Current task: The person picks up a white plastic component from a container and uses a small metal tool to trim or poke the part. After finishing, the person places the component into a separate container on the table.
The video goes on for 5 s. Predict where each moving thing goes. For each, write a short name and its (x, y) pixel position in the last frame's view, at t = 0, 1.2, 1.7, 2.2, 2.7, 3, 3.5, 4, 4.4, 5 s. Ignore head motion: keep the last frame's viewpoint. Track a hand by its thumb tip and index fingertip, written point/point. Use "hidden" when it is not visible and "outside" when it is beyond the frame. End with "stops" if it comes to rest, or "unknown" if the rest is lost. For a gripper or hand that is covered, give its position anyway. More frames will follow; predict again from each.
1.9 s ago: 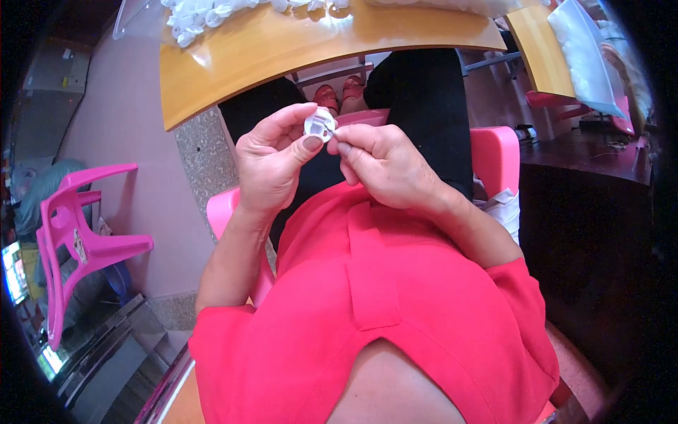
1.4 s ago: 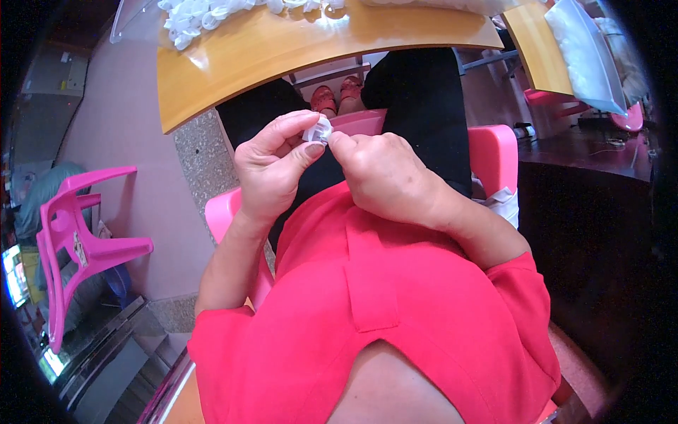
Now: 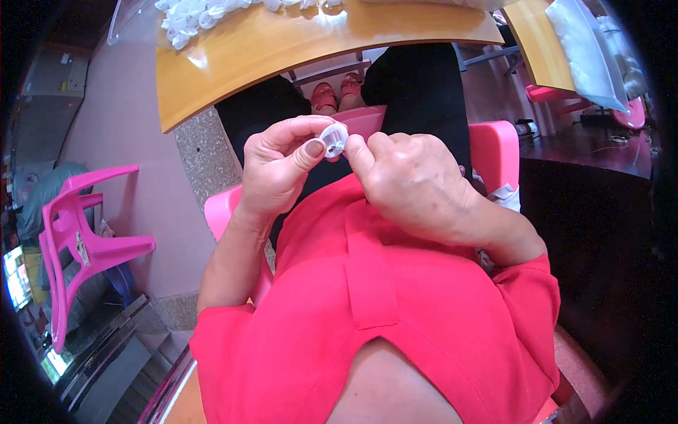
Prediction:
small metal trimming tool: (341, 149) (343, 129) (360, 126) (380, 124) (368, 132) (380, 92) (420, 86) (408, 114) (359, 149) (370, 121)
round white plastic component: (333, 140) (329, 138) (320, 124) hidden hidden hidden hidden hidden hidden hidden
round white plastic component: (272, 3) (272, 3) (272, 3) (272, 3) (265, 10) (310, 68) (409, 122) (371, 146) (333, 160) (347, 147)
left hand: (318, 147)/(331, 123) (314, 140)/(328, 121) (299, 119)/(312, 102) outside (255, 15)/(258, 9) (300, 62)/(305, 64) (396, 125)/(393, 92) (362, 157)/(369, 121) (311, 166)/(324, 134) (333, 168)/(333, 134)
right hand: (367, 167)/(373, 155) (380, 153)/(376, 145) (394, 150)/(388, 136) (409, 144)/(402, 131) (401, 150)/(396, 141) (396, 117)/(386, 97) (419, 117)/(408, 100) (419, 140)/(405, 124) (378, 171)/(359, 156) (355, 145)/(348, 140)

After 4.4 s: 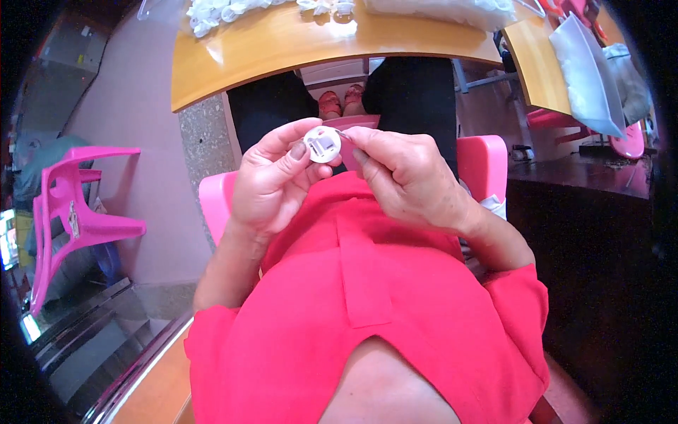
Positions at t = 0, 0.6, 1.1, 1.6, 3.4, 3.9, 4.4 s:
small metal trimming tool: (345, 136) (359, 113) (325, 148) (322, 153) (329, 146) stops
round white plastic component: (322, 144) (335, 133) (300, 139) (308, 142) (315, 141) (320, 140) (321, 141)
left hand: (301, 146)/(317, 121) (320, 150)/(325, 122) (289, 144)/(296, 109) (293, 149)/(305, 117) (304, 142)/(318, 123) (308, 143)/(319, 121) (313, 146)/(322, 123)
right hand: (361, 157)/(345, 141) (342, 132)/(337, 128) (344, 166)/(327, 140) (347, 174)/(326, 147) (350, 161)/(330, 144) (358, 164)/(342, 143) (355, 167)/(349, 152)

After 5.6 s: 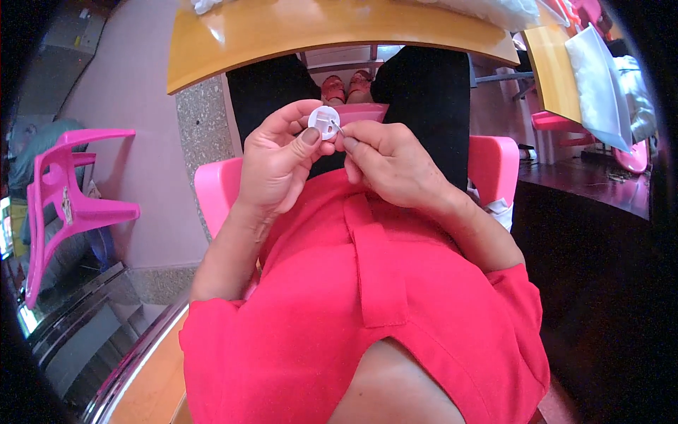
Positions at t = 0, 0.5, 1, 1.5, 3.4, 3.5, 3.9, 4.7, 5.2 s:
small metal trimming tool: (339, 129) (335, 133) (339, 143) (443, 173) (343, 137) (343, 138) (343, 125) (373, 136) (374, 131)
round white plastic component: (324, 123) (324, 125) (335, 136) (343, 142) (333, 134) (334, 135) (325, 119) hidden hidden
left hand: (314, 131)/(319, 104) (319, 137)/(320, 108) (335, 147)/(336, 123) (342, 147)/(347, 128) (318, 136)/(333, 114) (319, 135)/(335, 115) (316, 116)/(324, 96) outside outside
right hand: (346, 143)/(339, 155) (348, 151)/(346, 152) (364, 168)/(363, 155) (372, 176)/(372, 161) (376, 166)/(371, 151) (373, 167)/(368, 150) (378, 149)/(374, 145) (393, 153)/(392, 150) (390, 146)/(382, 142)

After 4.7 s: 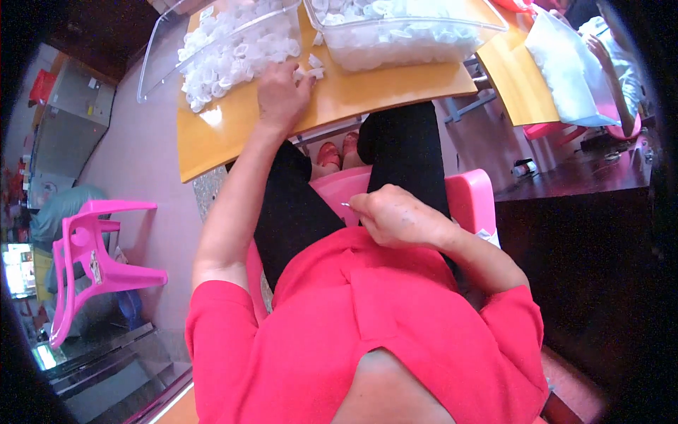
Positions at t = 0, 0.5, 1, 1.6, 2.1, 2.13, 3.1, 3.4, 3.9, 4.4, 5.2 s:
small metal trimming tool: (347, 205) (347, 201) (354, 185) (336, 185) (333, 185) (333, 186) (322, 212) (320, 213) (319, 208) (324, 204) (331, 218)
round white plastic component: (300, 73) (294, 76) (336, 179) (315, 203) (314, 201) (313, 200) (303, 209) (304, 211) (306, 210) (310, 207) (321, 221)
left hand: (309, 77)/(299, 69) (299, 84)/(292, 71) (332, 187)/(327, 176) (316, 218)/(308, 188) (312, 213)/(310, 193) (311, 213)/(310, 192) (302, 222)/(302, 193) (302, 222)/(303, 194) (299, 217)/(306, 191) (301, 213)/(307, 188) (315, 228)/(320, 207)
right hand: (365, 216)/(366, 213) (360, 212)/(355, 208) (344, 156)/(334, 181) (322, 208)/(315, 183) (325, 197)/(310, 191) (324, 195)/(310, 190) (343, 224)/(323, 207) (344, 230)/(326, 212) (342, 223)/(323, 206) (356, 225)/(333, 196) (361, 233)/(346, 215)

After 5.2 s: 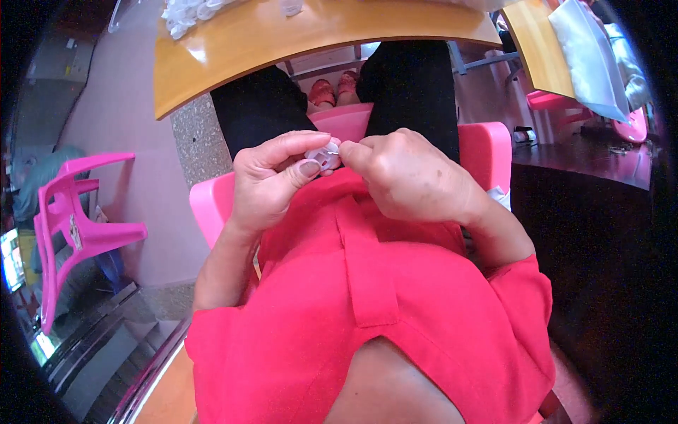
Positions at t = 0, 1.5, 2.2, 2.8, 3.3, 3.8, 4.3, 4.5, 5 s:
small metal trimming tool: (335, 153) (328, 145) (323, 136) (322, 135) (327, 148) (428, 169) (335, 145) (331, 147) (330, 158)
round white plastic component: (324, 155) (318, 147) (306, 130) (308, 130) (316, 140) (334, 154) (317, 139) (320, 142) (325, 149)
left hand: (316, 164)/(324, 138) (309, 156)/(316, 126) (305, 145)/(300, 108) (309, 147)/(303, 112) (322, 153)/(321, 124) (338, 162)/(338, 142) (304, 141)/(316, 120) (308, 142)/(319, 121) (315, 147)/(326, 130)
right hand: (372, 173)/(354, 150) (362, 174)/(351, 154) (343, 154)/(339, 153) (339, 152)/(336, 151) (354, 164)/(352, 150) (364, 170)/(366, 153) (370, 167)/(358, 137) (365, 167)/(354, 137) (352, 169)/(361, 155)

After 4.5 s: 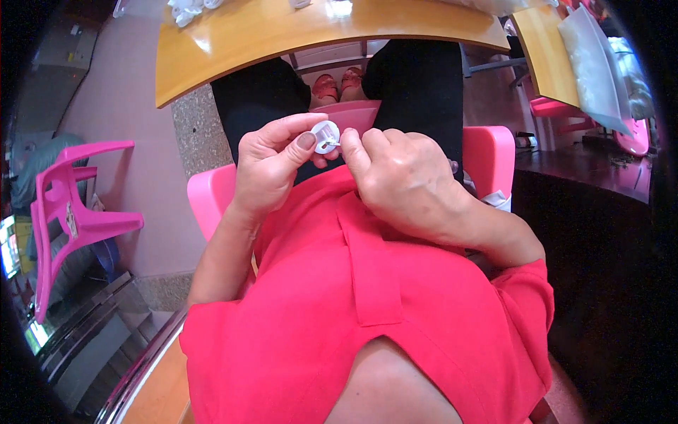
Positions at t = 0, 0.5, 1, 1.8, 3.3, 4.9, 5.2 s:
small metal trimming tool: (336, 143) (334, 154) (438, 158) (331, 134) (332, 132) (322, 124) (324, 129)
round white plastic component: (324, 137) (329, 145) (330, 155) (318, 132) (309, 130) (311, 122) (313, 126)
left hand: (312, 136)/(324, 115) (319, 142)/(331, 125) (324, 143)/(337, 138) (302, 128)/(317, 113) (288, 118)/(309, 113) (295, 115)/(309, 107) (297, 119)/(306, 112)
right hand: (369, 165)/(360, 134) (356, 167)/(366, 152) (364, 171)/(369, 161) (362, 158)/(354, 127) (363, 159)/(364, 151) (346, 153)/(348, 138) (349, 156)/(349, 143)

